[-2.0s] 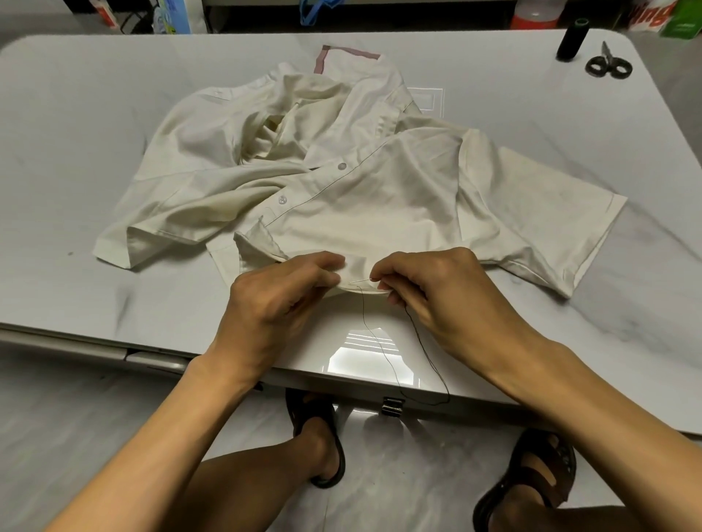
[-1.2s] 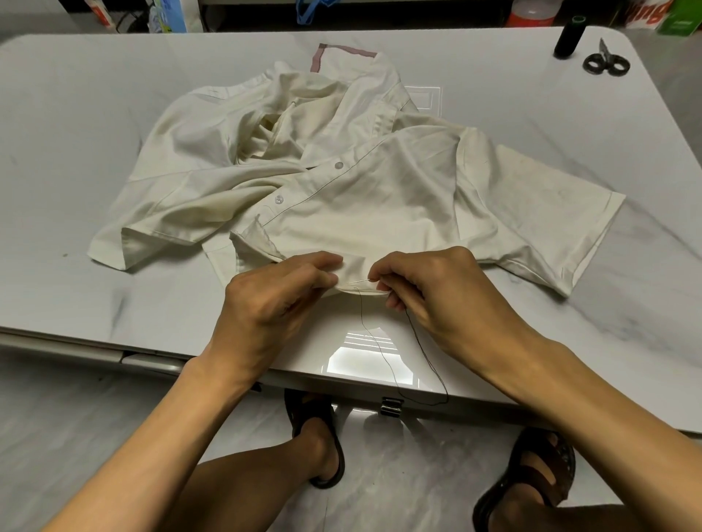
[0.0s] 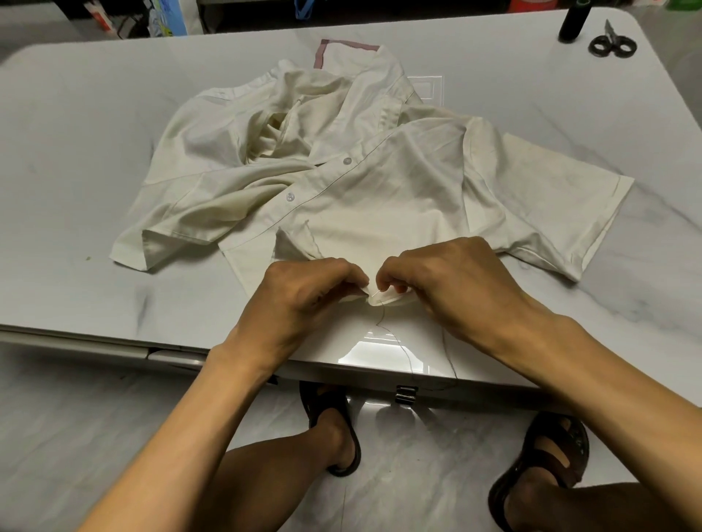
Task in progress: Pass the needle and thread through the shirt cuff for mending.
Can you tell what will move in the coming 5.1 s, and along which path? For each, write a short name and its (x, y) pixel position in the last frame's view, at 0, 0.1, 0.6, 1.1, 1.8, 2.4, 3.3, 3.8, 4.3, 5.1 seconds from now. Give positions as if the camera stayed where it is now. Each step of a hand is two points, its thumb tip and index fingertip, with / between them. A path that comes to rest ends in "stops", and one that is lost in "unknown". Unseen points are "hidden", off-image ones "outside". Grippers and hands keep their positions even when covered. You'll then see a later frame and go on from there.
sewing needle with black thread: (374, 293) (367, 302) (382, 286) (382, 275) (374, 261) (370, 264) (430, 156) (514, 185) (689, 531) (363, 243)
left hand: (358, 283)/(357, 277) (362, 281)/(358, 276) (370, 281)/(360, 276) (369, 269)/(360, 267) (365, 260)/(358, 258) (363, 259)/(363, 259) (351, 241)/(353, 242) (344, 243)/(343, 248) (340, 242)/(339, 250) (339, 242)/(344, 245)
right hand: (408, 278)/(379, 288) (400, 286)/(374, 293) (392, 274)/(386, 257) (385, 269)/(385, 250) (381, 260)/(378, 252) (375, 255)/(374, 254) (415, 178)/(406, 177) (528, 242)/(507, 268) outside (376, 252)/(369, 263)

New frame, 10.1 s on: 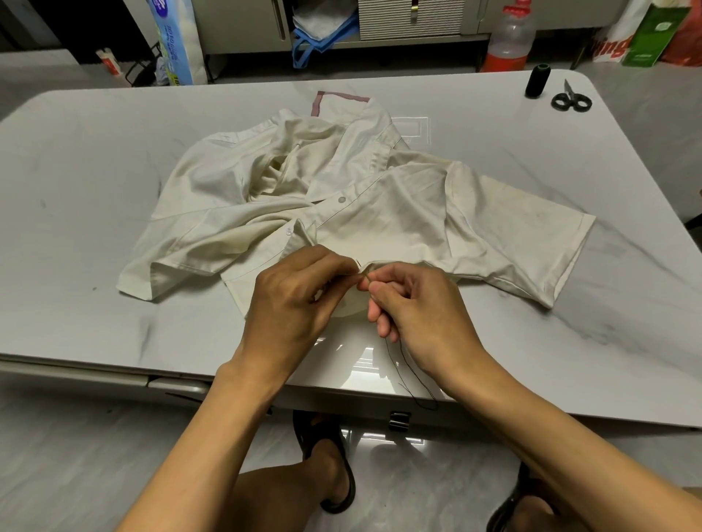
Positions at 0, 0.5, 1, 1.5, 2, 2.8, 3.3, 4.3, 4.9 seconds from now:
sewing needle with black thread: (362, 272) (360, 269) (366, 266) (365, 266) (368, 265) (410, 215) (426, 181) (571, 382) (362, 299)
left hand: (351, 269)/(347, 273) (347, 275)/(347, 270) (355, 281)/(356, 277) (353, 283)/(355, 280) (352, 283)/(349, 277) (352, 283)/(349, 280) (340, 272)/(340, 274) (323, 284)/(327, 293) (331, 301)/(327, 298)
right hand: (372, 283)/(359, 290) (377, 294)/(369, 285) (377, 287)/(391, 280) (377, 290)/(385, 281) (368, 275)/(362, 282) (406, 237)/(393, 228) (423, 208)/(404, 210) (591, 414)/(572, 449) (380, 300)/(370, 308)

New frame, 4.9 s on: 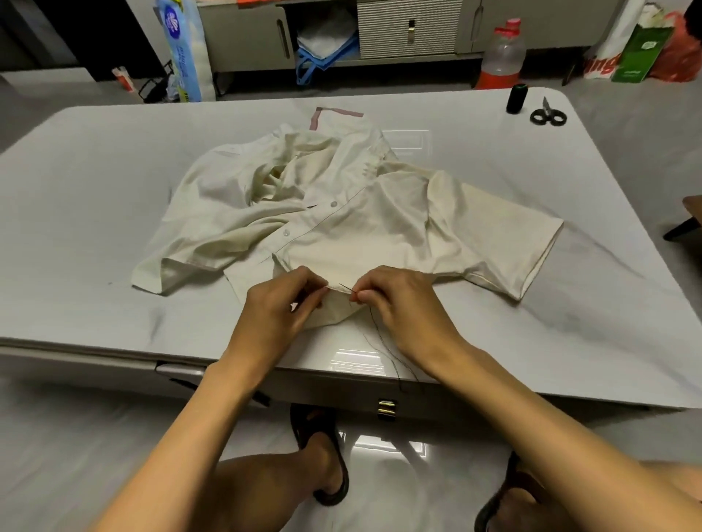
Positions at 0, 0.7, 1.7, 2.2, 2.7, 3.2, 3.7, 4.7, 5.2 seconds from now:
sewing needle with black thread: (347, 289) (346, 286) (349, 299) (350, 299) (349, 302) (347, 306) (337, 315) (340, 301) (342, 293)
left hand: (320, 291)/(317, 288) (317, 290)/(317, 293) (322, 294)/(318, 297) (326, 296)/(318, 297) (327, 294)/(326, 291) (335, 292)/(335, 292) (337, 291)/(340, 292) (338, 291)/(337, 283) (336, 287)/(338, 279)
right hand: (363, 289)/(354, 296) (364, 293)/(348, 286) (369, 301)/(349, 295) (368, 300)/(349, 296) (369, 300)/(347, 298) (367, 300)/(347, 302) (358, 296)/(356, 283) (347, 298)/(339, 291) (347, 283)/(347, 282)

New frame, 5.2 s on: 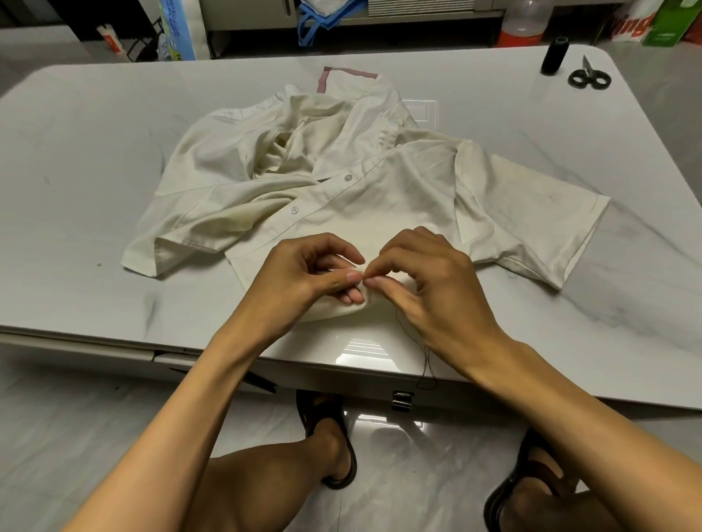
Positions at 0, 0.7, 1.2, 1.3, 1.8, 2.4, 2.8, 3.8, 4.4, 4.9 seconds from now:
sewing needle with black thread: (364, 282) (401, 201) (404, 199) (415, 188) (430, 196) (556, 398) (407, 275) (377, 246) (364, 244) (348, 270)
left hand: (356, 274)/(358, 264) (348, 267)/(342, 261) (342, 264)/(346, 261) (339, 259)/(340, 261) (338, 250)/(340, 254) (331, 251)/(334, 257) (329, 255)/(330, 261) (339, 269)/(337, 277) (338, 264)/(335, 276) (338, 263)/(338, 273)
right hand: (370, 270)/(370, 269) (406, 223)/(413, 216) (398, 217)/(390, 212) (402, 207)/(392, 210) (439, 235)/(425, 249) (579, 424)/(578, 455) (419, 289)/(408, 300) (388, 256)/(379, 264) (379, 259)/(373, 265) (364, 276)/(344, 276)

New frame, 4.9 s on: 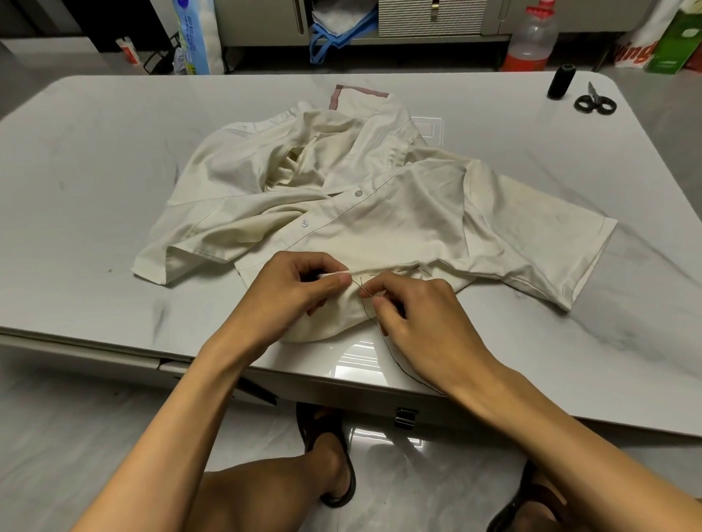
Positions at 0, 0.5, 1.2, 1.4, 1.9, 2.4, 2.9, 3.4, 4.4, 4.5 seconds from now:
sewing needle with black thread: (359, 285) (361, 286) (363, 286) (365, 285) (368, 277) (375, 274) (376, 274) (368, 262) (383, 258) (379, 259)
left hand: (348, 278)/(348, 288) (348, 279)/(349, 287) (352, 277)/(349, 281) (351, 276)/(349, 279) (352, 270)/(347, 268) (364, 272)/(362, 274) (357, 276)/(358, 270) stops
right hand: (374, 292)/(355, 291) (375, 291)/(353, 291) (381, 292)/(356, 292) (381, 293)/(359, 294) (382, 289)/(363, 295) (385, 284)/(369, 293) (388, 288)/(384, 276) (381, 284)/(384, 280) (379, 266)/(375, 273) (376, 269)/(374, 275)

